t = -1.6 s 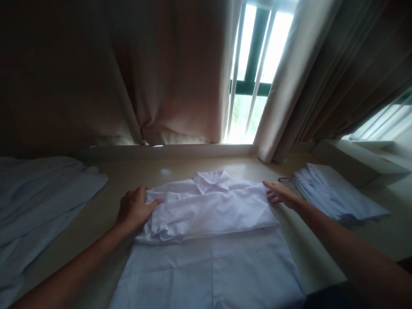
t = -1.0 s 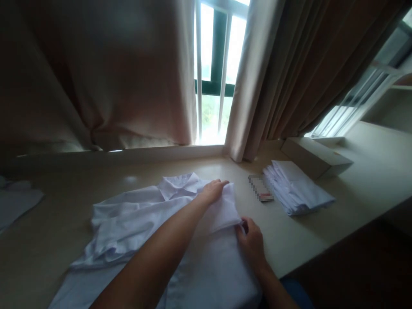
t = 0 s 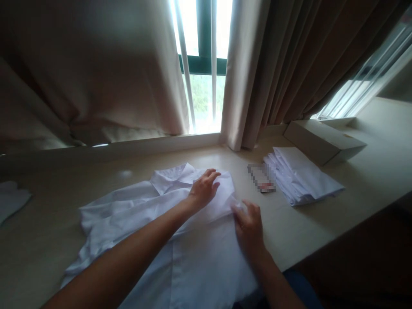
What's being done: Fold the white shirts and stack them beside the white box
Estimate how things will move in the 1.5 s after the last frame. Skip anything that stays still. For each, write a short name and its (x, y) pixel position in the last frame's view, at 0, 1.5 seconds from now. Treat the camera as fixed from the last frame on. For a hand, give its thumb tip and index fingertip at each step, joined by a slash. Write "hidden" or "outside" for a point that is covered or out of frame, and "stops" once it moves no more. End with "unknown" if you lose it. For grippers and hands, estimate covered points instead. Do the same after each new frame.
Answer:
left hand: (216, 183)/(220, 174) (109, 199)/(105, 203)
right hand: (240, 215)/(232, 204) (217, 170)/(222, 173)

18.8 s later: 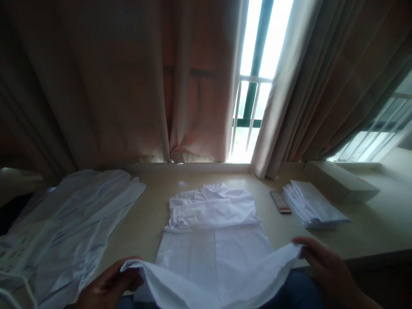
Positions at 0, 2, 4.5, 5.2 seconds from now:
white collared shirt: (214, 243) (212, 212) (210, 230) (215, 228)
right hand: (302, 251)/(293, 244) (258, 215)/(260, 219) (257, 243)/(257, 230) (247, 224)/(250, 214)

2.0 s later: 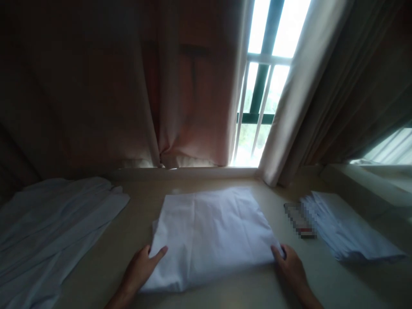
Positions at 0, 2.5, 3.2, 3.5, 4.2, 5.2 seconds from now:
white collared shirt: (212, 237) (209, 265) (215, 265) (216, 259) (216, 259) (218, 264)
right hand: (275, 246)/(277, 249) (275, 292)/(273, 267) (260, 260)/(262, 241) (259, 256)/(262, 238) (259, 256)/(262, 238) (258, 241)/(265, 227)

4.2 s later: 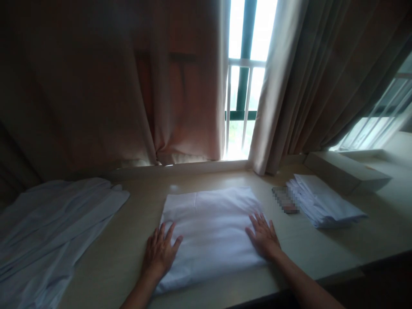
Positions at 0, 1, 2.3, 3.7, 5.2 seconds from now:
left hand: (179, 237)/(173, 224) (179, 242)/(172, 228) (180, 221)/(171, 211) (182, 257)/(176, 240) (182, 254)/(177, 240)
right hand: (248, 228)/(251, 215) (247, 218)/(254, 207) (245, 220)/(253, 207) (264, 251)/(269, 236) (257, 203)/(260, 203)

